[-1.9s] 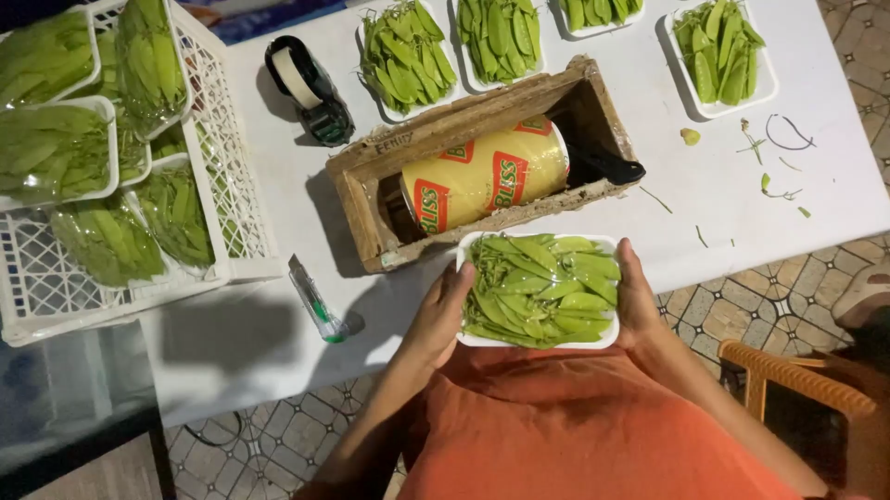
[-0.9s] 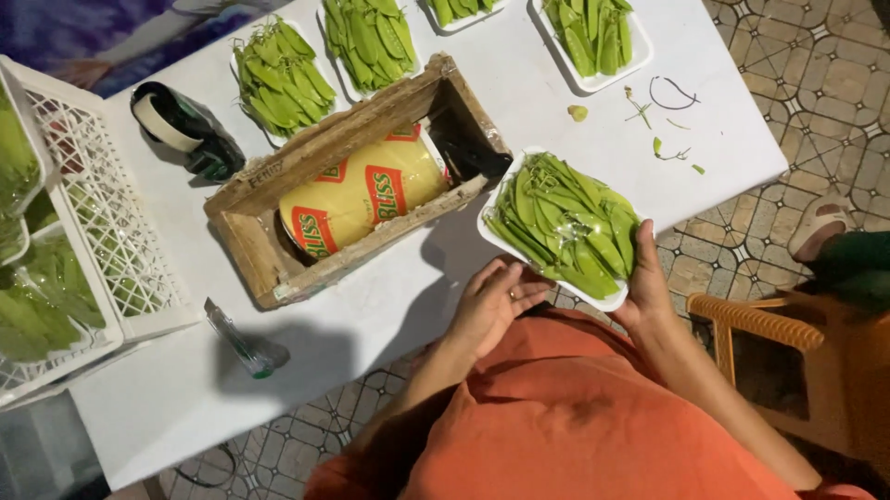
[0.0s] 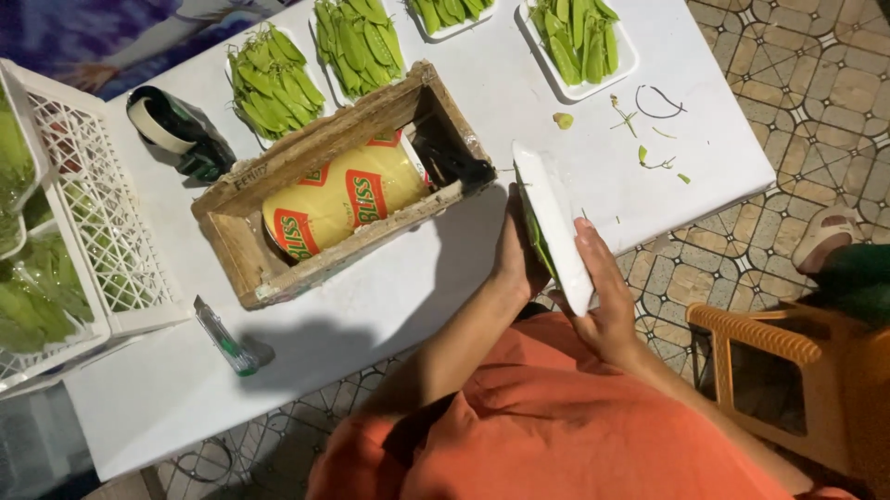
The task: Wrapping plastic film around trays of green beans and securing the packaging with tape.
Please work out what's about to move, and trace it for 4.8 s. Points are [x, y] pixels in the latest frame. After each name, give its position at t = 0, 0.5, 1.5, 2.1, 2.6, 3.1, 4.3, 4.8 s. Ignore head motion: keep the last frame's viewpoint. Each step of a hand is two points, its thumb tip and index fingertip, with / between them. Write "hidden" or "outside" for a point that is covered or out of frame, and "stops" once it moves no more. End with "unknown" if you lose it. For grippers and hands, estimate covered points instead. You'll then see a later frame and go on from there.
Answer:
film-wrapped white tray of green beans: [551, 229] [550, 209] [554, 215] stops
black tape dispenser: [178, 136] [178, 136] [178, 136] [178, 136] [178, 136] [193, 128] [354, 349] [422, 299]
left hand: [514, 188]/[557, 186] [522, 188]/[542, 191] [477, 245]/[484, 231] [286, 391]/[277, 398] [216, 285]/[215, 283] [237, 158]/[216, 143] [362, 399]/[363, 377] [438, 344]/[439, 327]
right hand: [548, 292]/[579, 237] [591, 256]/[622, 206] [607, 237]/[616, 227] [296, 345]/[288, 340] [317, 344]/[313, 345] [385, 357]/[382, 356] [477, 189]/[502, 160] [467, 326]/[456, 328]

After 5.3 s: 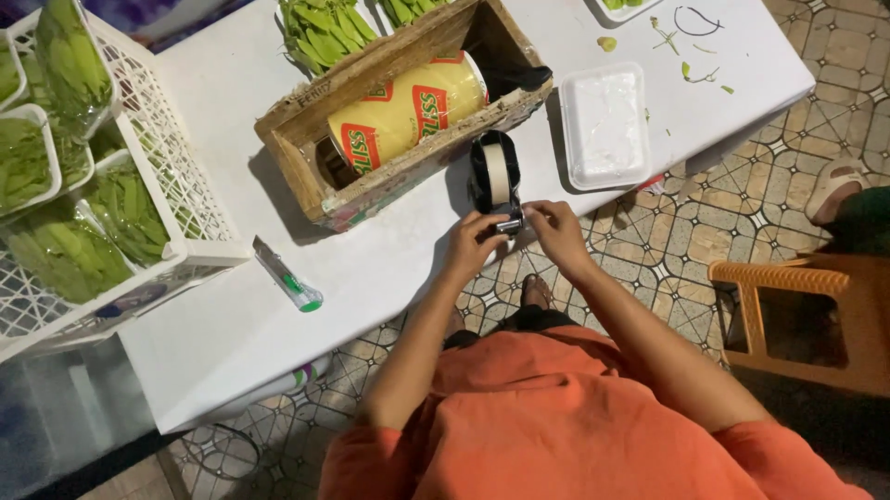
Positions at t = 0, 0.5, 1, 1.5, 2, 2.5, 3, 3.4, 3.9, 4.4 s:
left hand: [506, 238]/[508, 220] [504, 232]/[510, 213] [507, 232]/[508, 210] [489, 220]/[517, 224] [504, 231]/[508, 231] [585, 195]/[593, 172] [623, 82]/[622, 79] [619, 77]/[621, 74] [623, 75]/[626, 66] [634, 48]/[626, 55]
right hand: [522, 208]/[519, 205] [506, 225]/[508, 228] [515, 326]/[511, 333] [508, 323]/[506, 331] [519, 318]/[513, 324] [582, 277]/[577, 273] [621, 175]/[630, 174] [621, 166]/[637, 170] [621, 165]/[631, 181] [617, 181]/[625, 188]

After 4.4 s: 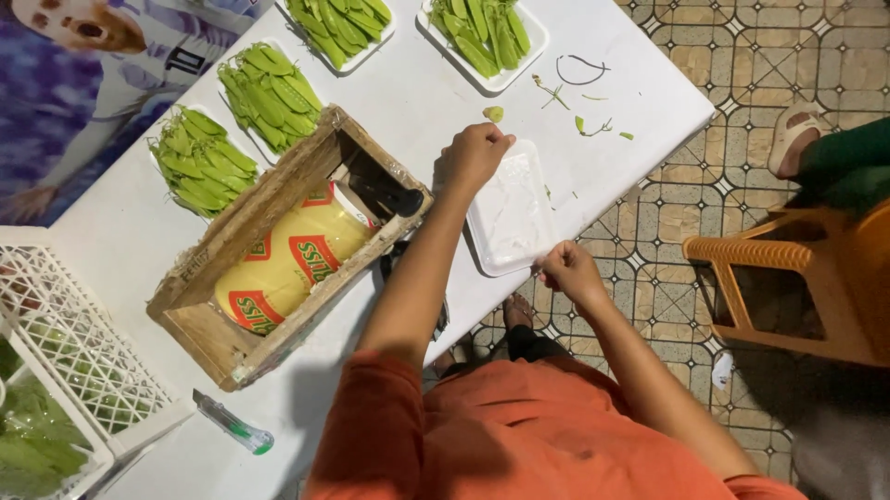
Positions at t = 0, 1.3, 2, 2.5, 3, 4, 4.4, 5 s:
black tape dispenser: [405, 278] [405, 278] [418, 277] [423, 270] stops
left hand: [511, 142]/[507, 147] [489, 215]/[491, 202] [424, 335]/[423, 315] [439, 326]/[428, 310] [423, 334]/[424, 327] [469, 346]/[475, 334] [489, 220]/[476, 175] [492, 150]/[485, 148]
right hand: [536, 259]/[546, 265] [494, 316]/[494, 314] [419, 317]/[421, 318] [436, 402]/[434, 407] [447, 437]/[444, 441] [487, 406]/[484, 405] [515, 298]/[522, 271] [518, 248]/[530, 237]

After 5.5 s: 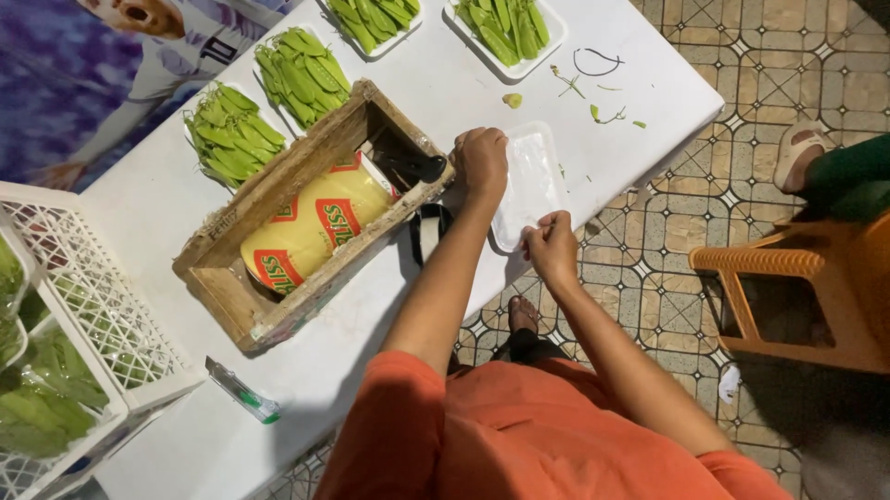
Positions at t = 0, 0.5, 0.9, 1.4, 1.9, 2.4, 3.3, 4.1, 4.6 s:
film-wrapped white tray of green beans: [527, 187] [525, 187] [527, 185] [529, 187] [532, 187] [555, 172] [547, 175] stops
left hand: [504, 136]/[497, 137] [509, 134]/[496, 135] [512, 132]/[497, 136] [511, 135]/[498, 136] [506, 129]/[498, 135] [499, 154]/[496, 153] [494, 322]/[492, 328] [451, 300]/[451, 279] [460, 298]/[449, 276]
right hand: [529, 230]/[540, 224] [527, 236]/[540, 235] [515, 212]/[527, 193] [495, 270]/[519, 213] [570, 238]/[577, 225] [620, 169]/[619, 168] [517, 247]/[514, 257] [437, 293]/[438, 290] [462, 363]/[458, 367]

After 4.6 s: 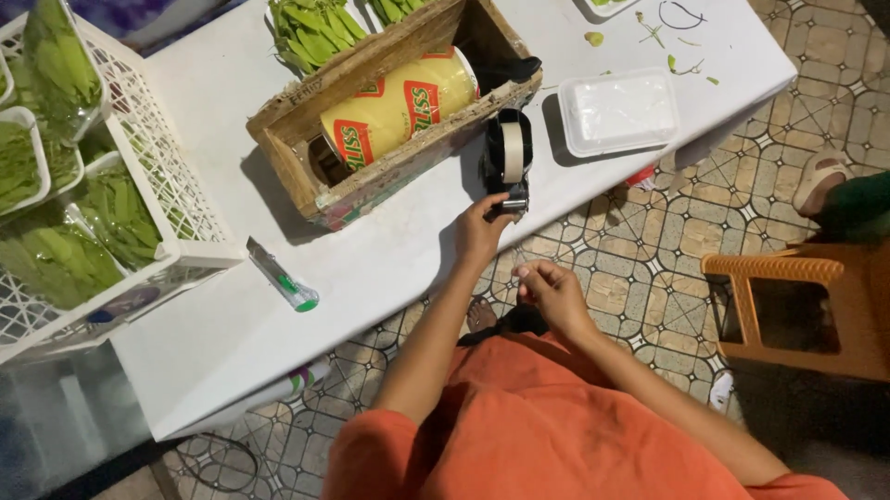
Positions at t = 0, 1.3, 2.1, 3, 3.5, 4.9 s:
left hand: [516, 218]/[509, 194] [513, 212]/[512, 217] [622, 116]/[622, 97] [620, 61]/[615, 42] [653, 34]/[642, 11] [585, 118]/[545, 112]
right hand: [518, 269]/[513, 274] [527, 257]/[526, 267] [597, 186]/[580, 166] [668, 64]/[645, 53] [629, 121]/[597, 123] [700, 65]/[722, 32]

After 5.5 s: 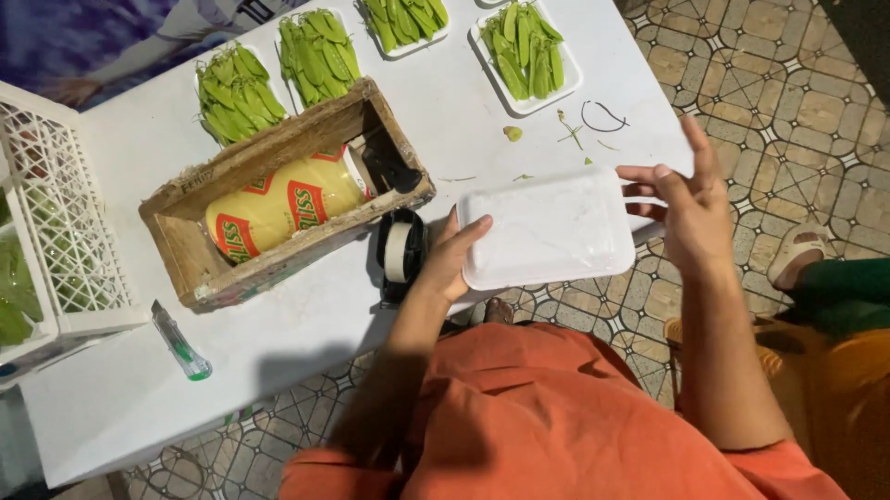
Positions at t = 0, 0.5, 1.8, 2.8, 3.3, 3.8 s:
film-wrapped white tray of green beans: [545, 229] [555, 316] [545, 330] [527, 340] [545, 386] [548, 360]
left hand: [489, 221]/[482, 198] [499, 276]/[521, 292] [507, 244]/[519, 274] [481, 279]/[501, 287] [501, 305]/[511, 302] [492, 280]/[493, 277]
right hand: [660, 167]/[690, 116] [578, 228]/[572, 152] [597, 246]/[589, 213] [586, 213]/[506, 215] [565, 234]/[490, 229] [559, 246]/[496, 237]

